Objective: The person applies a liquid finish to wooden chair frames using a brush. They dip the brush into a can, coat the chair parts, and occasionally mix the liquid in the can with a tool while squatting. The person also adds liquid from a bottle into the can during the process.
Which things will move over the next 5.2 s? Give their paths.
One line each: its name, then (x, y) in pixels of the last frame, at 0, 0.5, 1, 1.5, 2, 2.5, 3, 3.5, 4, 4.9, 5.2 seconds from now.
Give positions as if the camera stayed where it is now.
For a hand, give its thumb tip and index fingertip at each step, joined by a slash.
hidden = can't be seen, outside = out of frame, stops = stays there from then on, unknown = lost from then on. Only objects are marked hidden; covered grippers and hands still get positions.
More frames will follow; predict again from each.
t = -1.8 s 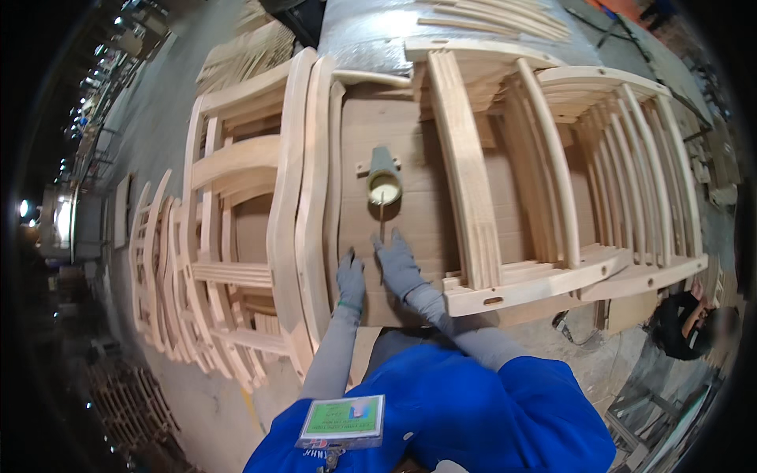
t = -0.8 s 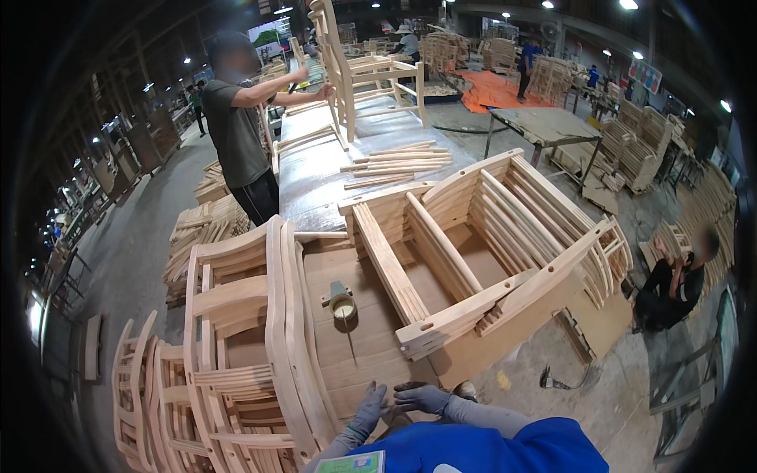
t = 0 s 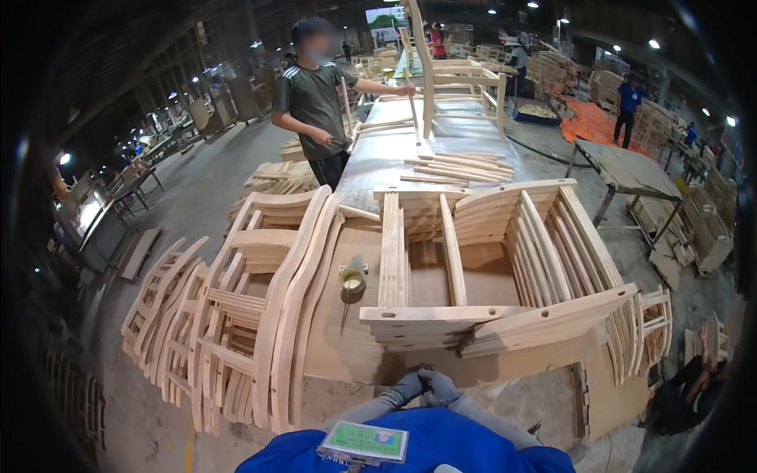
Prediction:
left hand: (436, 379)/(434, 372) (406, 395)/(402, 392) (395, 368)/(389, 367) (430, 386)/(420, 383) (434, 409)/(434, 412) (440, 432)/(443, 431) (463, 467)/(459, 466) outside unknown
right hand: (418, 373)/(412, 371) (399, 394)/(391, 396) (397, 364)/(385, 366) (406, 363)/(400, 363) (395, 389)/(391, 391) (453, 417)/(448, 420) outside outside unknown

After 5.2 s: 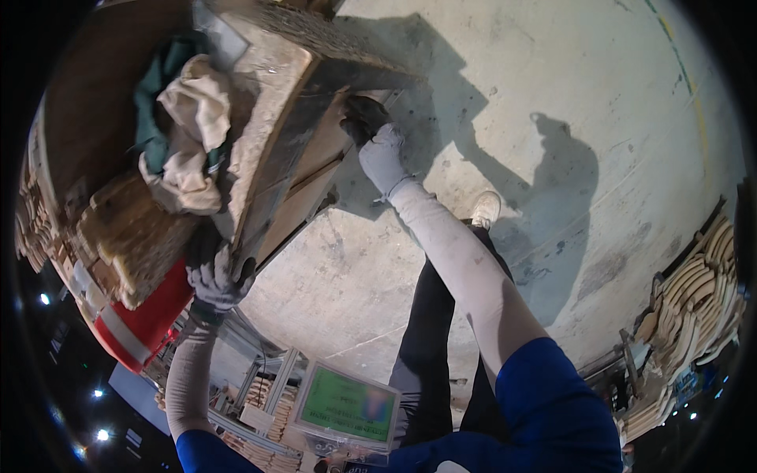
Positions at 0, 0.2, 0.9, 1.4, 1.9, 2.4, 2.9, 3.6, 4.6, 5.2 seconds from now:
clear plastic bottle: hidden hidden hidden (425, 172) (547, 225) (574, 240) hidden hidden hidden hidden
green bottle cap: hidden hidden hidden (443, 213) (565, 264) (632, 301) hidden hidden hidden hidden
sliding wooden cabinet door with knob: (331, 142) (321, 155) (309, 167) (309, 167) (317, 150) (337, 132) (337, 132) hidden hidden hidden
left hand: (248, 263)/(225, 243) (244, 270)/(221, 251) (233, 276)/(228, 264) (228, 262)/(208, 249) (335, 172)/(316, 151) (504, 243)/(497, 167) unknown
right hand: (342, 130)/(344, 108) (317, 170)/(318, 151) (330, 118)/(338, 115) (435, 210)/(446, 194) (550, 263)/(565, 251) (603, 303)/(628, 280) unknown

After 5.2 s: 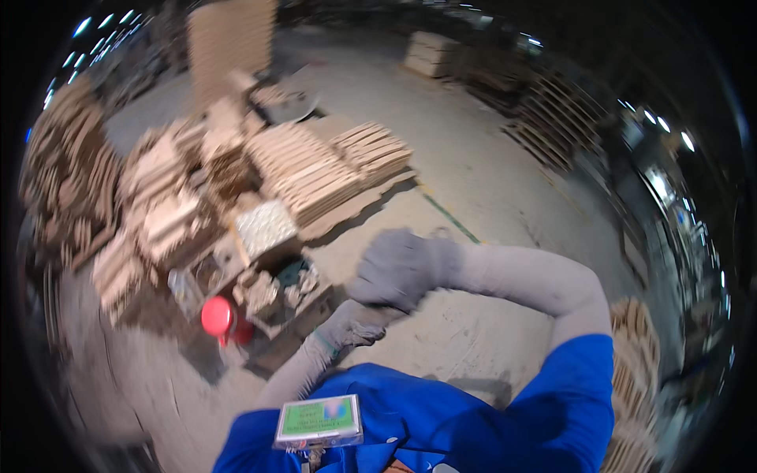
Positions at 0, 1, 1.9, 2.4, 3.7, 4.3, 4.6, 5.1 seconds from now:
clear plastic bottle: hidden (293, 346) (197, 434) (111, 434) hidden hidden hidden hidden
green bottle cap: hidden (226, 296) (249, 290) (239, 298) hidden hidden hidden hidden
left hand: (371, 292)/(390, 299) (283, 393)/(308, 356) (218, 420)/(194, 420) (119, 430)/(114, 426) unknown
right hand: (364, 303)/(367, 286) (309, 294)/(276, 274) (271, 295)/(268, 289) (218, 240)/(220, 230) (51, 296)/(55, 291) (63, 280)/(66, 278) unknown

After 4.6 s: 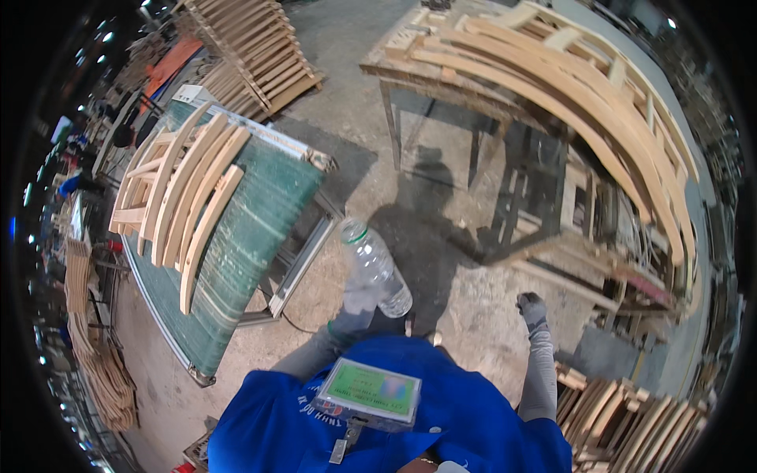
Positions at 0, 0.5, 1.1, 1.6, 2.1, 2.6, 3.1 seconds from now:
clear plastic bottle: (378, 270) (307, 108) (287, 74) (264, 53) (301, 22) (319, 4) outside
left hand: (390, 289)/(382, 264) (329, 110)/(309, 104) (294, 70)/(286, 74) (270, 49)/(264, 52) (307, 22)/(304, 22) (326, 3)/(321, 3) outside
right hand: (518, 294)/(517, 297) (457, 160)/(456, 162) (370, 65)/(370, 64) (362, 73)/(366, 72) (374, 67)/(379, 72) (382, 4)/(386, 8) (416, 22)/(419, 25)

